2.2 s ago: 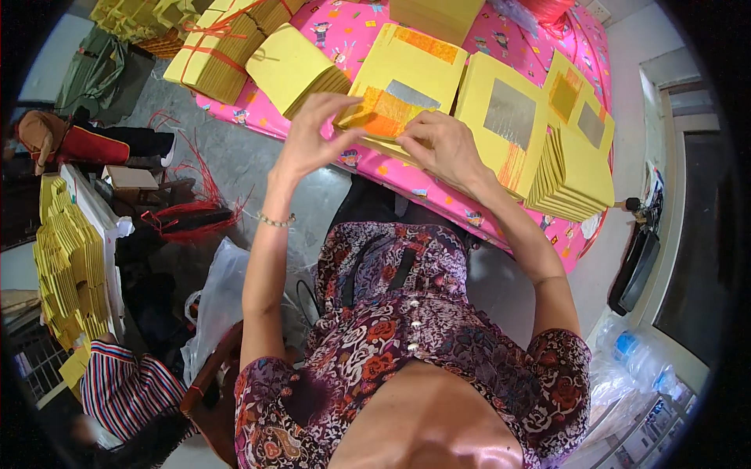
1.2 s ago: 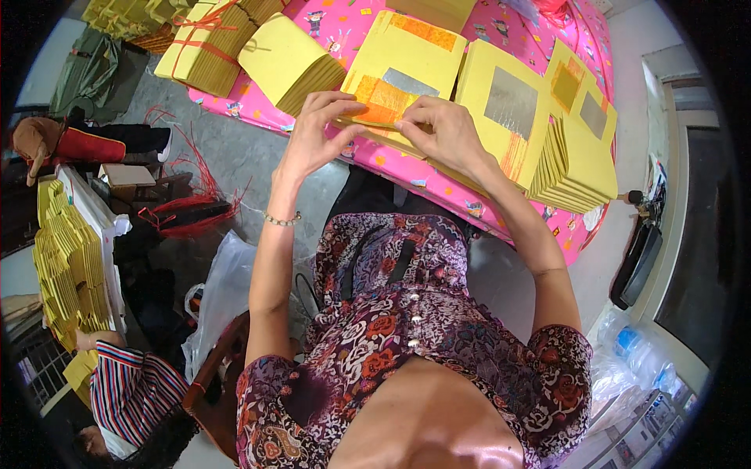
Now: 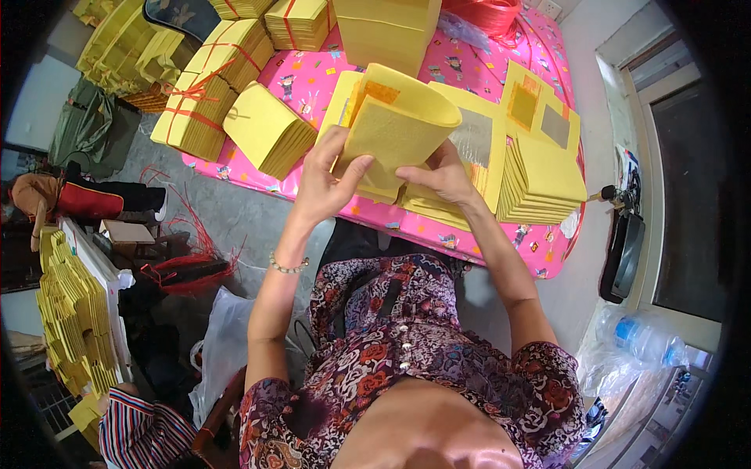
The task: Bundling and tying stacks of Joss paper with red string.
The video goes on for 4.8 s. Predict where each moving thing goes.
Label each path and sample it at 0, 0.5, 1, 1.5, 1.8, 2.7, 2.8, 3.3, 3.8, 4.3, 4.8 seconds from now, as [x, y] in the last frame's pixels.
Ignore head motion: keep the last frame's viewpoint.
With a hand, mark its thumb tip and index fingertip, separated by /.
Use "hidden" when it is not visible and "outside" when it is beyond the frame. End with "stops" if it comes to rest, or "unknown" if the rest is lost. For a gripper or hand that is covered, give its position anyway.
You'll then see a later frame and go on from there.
bunch of yellow joss paper sheets: [397, 129] [415, 135] [424, 137] [436, 134] [443, 138] [433, 145] [435, 138] [451, 141] [443, 142] [445, 154] [407, 164]
left hand: [370, 161]/[369, 145] [402, 138]/[395, 107] [406, 120]/[412, 113] [418, 131]/[415, 105] [425, 138]/[421, 108] [420, 125]/[422, 116] [420, 121]/[420, 103] [427, 145]/[430, 124] [425, 142]/[427, 118] [424, 139]/[426, 115] [389, 149]/[393, 128]
right hand: [399, 176]/[403, 125] [427, 152]/[427, 122] [443, 138]/[431, 129] [450, 139]/[446, 115] [455, 139]/[452, 120] [447, 123]/[439, 117] [452, 125]/[446, 113] [476, 144]/[491, 105] [463, 138]/[469, 104] [467, 133]/[462, 120] [440, 138]/[433, 142]

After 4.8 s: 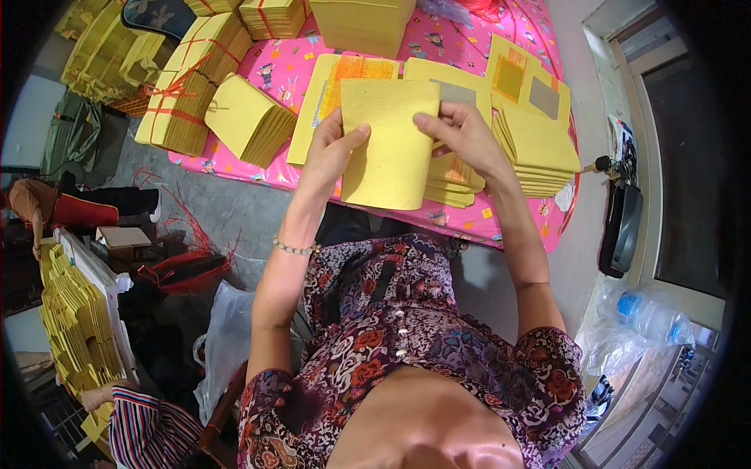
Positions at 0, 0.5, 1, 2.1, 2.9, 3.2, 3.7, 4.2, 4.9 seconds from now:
bunch of yellow joss paper sheets: [388, 141] [364, 131] [353, 128] [341, 144] [236, 121] [235, 108] [246, 112] stops
left hand: [369, 127]/[372, 106] [348, 115]/[353, 103] [336, 115]/[339, 108] [326, 137]/[322, 110] [221, 126]/[223, 115] [222, 113]/[224, 115] [232, 114]/[228, 113] [235, 116]/[226, 116] [239, 118]/[247, 102]
right hand: [420, 111]/[414, 117] [385, 117]/[389, 131] [377, 134]/[385, 146] [380, 103]/[380, 119] [258, 102]/[271, 108] [245, 91]/[259, 83] [259, 94]/[272, 85] [262, 98]/[270, 82] [263, 99]/[270, 84]

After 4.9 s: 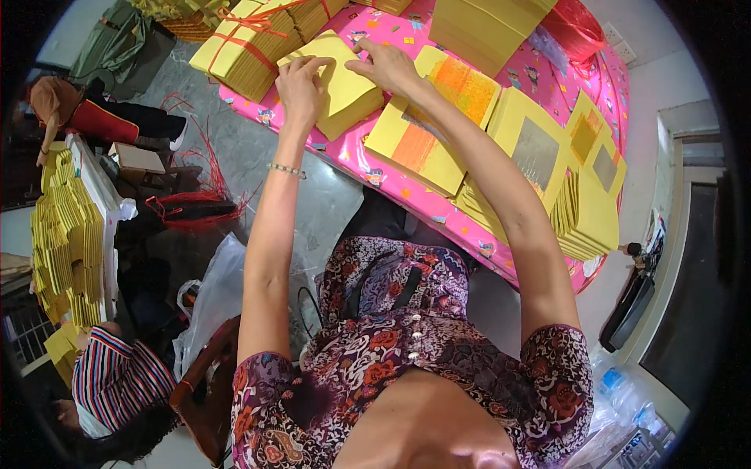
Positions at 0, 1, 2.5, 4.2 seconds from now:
bunch of yellow joss paper sheets: [434, 122] [434, 122] [441, 114] [501, 134]
left hand: [315, 77]/[329, 63] [393, 149]/[401, 128] [392, 153]/[400, 146] [480, 132]/[484, 109]
right hand: [348, 66]/[358, 52] [436, 183]/[448, 170] [444, 168]/[449, 167] [510, 151]/[508, 127]

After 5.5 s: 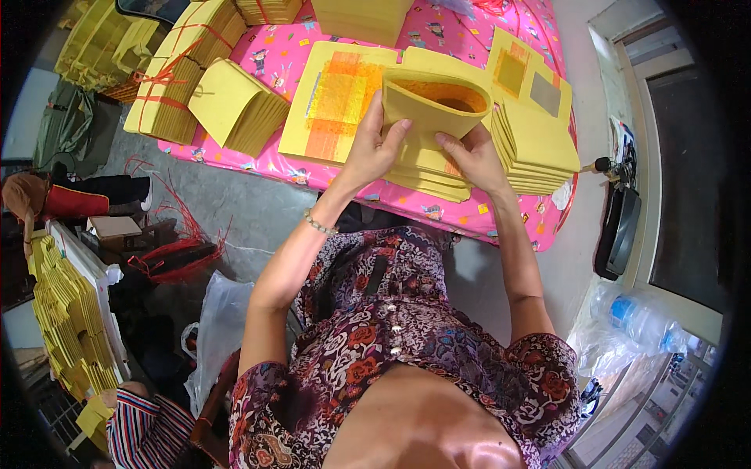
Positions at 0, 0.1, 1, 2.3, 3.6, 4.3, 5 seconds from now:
bunch of yellow joss paper sheets: [432, 111] [432, 111] [427, 107] [421, 125] [402, 113] [396, 134] [359, 122]
left hand: [411, 121]/[403, 87] [409, 118]/[403, 84] [416, 99]/[412, 80] [407, 109]/[410, 95] [387, 101]/[382, 85] [380, 123]/[375, 97] [342, 113]/[334, 90]
right hand: [438, 137]/[442, 107] [438, 131]/[443, 102] [439, 107]/[438, 90] [453, 83]/[441, 79] [430, 131]/[423, 131] [436, 92]/[434, 107] [397, 127]/[399, 136]

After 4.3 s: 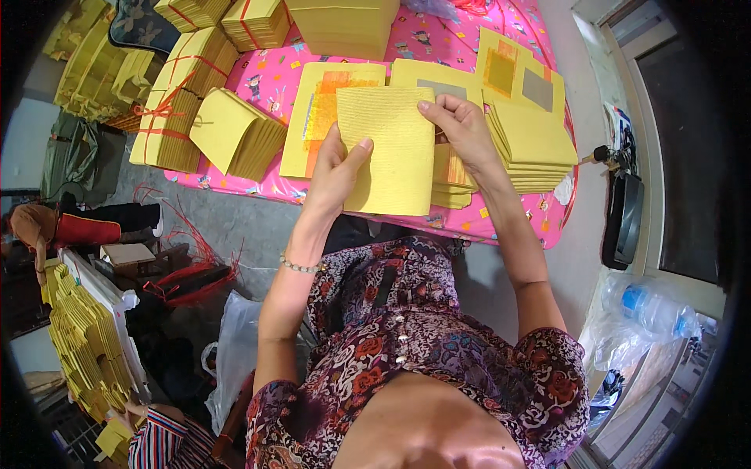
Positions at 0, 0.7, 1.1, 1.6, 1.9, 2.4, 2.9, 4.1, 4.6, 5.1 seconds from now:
bunch of yellow joss paper sheets: [388, 149] [348, 141] [235, 124] [228, 125] [229, 126] [235, 127] [231, 126] [216, 129] stops
bunch of yellow joss paper sheets: [323, 115] [323, 115] [323, 115] [323, 115] [323, 115] [323, 115] [323, 115] [343, 118] stops
left hand: [372, 139]/[365, 114] [334, 134]/[325, 111] [226, 124]/[223, 115] [221, 125]/[215, 127] [222, 127]/[210, 130] [229, 128]/[210, 133] [223, 128]/[191, 132] [313, 177]/[312, 165] stops
right hand: [423, 103]/[424, 118] [388, 142]/[393, 150] [270, 107]/[285, 113] [243, 108]/[259, 98] [249, 110]/[263, 102] [256, 113]/[267, 100] [255, 100]/[270, 93] [358, 168]/[368, 164] stops

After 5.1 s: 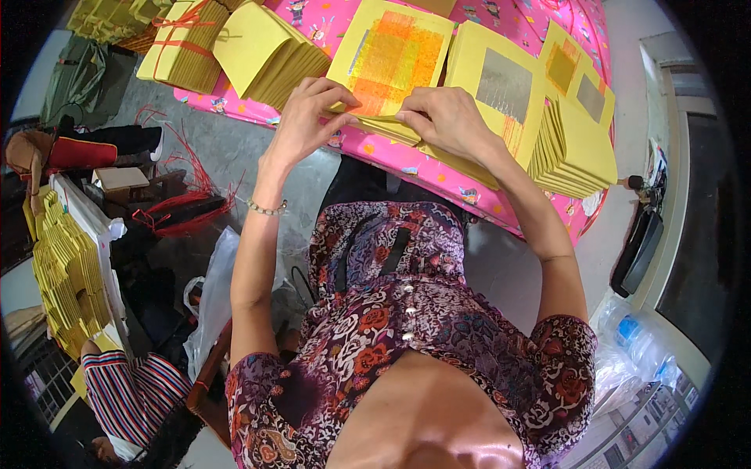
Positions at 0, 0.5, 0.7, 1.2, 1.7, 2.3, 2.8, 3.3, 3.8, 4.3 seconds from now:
bunch of yellow joss paper sheets: [390, 64] [390, 61] [394, 57] [415, 38] [476, 69] [469, 86] [493, 74] [503, 82] [488, 90] [483, 93]
left hand: [350, 118]/[352, 105] [354, 120]/[354, 102] [362, 114]/[364, 96] [373, 63]/[378, 54] [422, 68]/[416, 48] [442, 52]/[445, 50] [464, 68]/[466, 48] [473, 86]/[473, 66] [473, 71]/[469, 47] [472, 72]/[471, 60]
right hand: [404, 117]/[412, 116] [405, 115]/[415, 114] [410, 108]/[419, 108] [444, 77]/[466, 38] [472, 103]/[468, 70] [485, 85]/[468, 74] [496, 95]/[496, 69] [499, 107]/[507, 76] [501, 86]/[498, 71] [498, 86]/[490, 75]

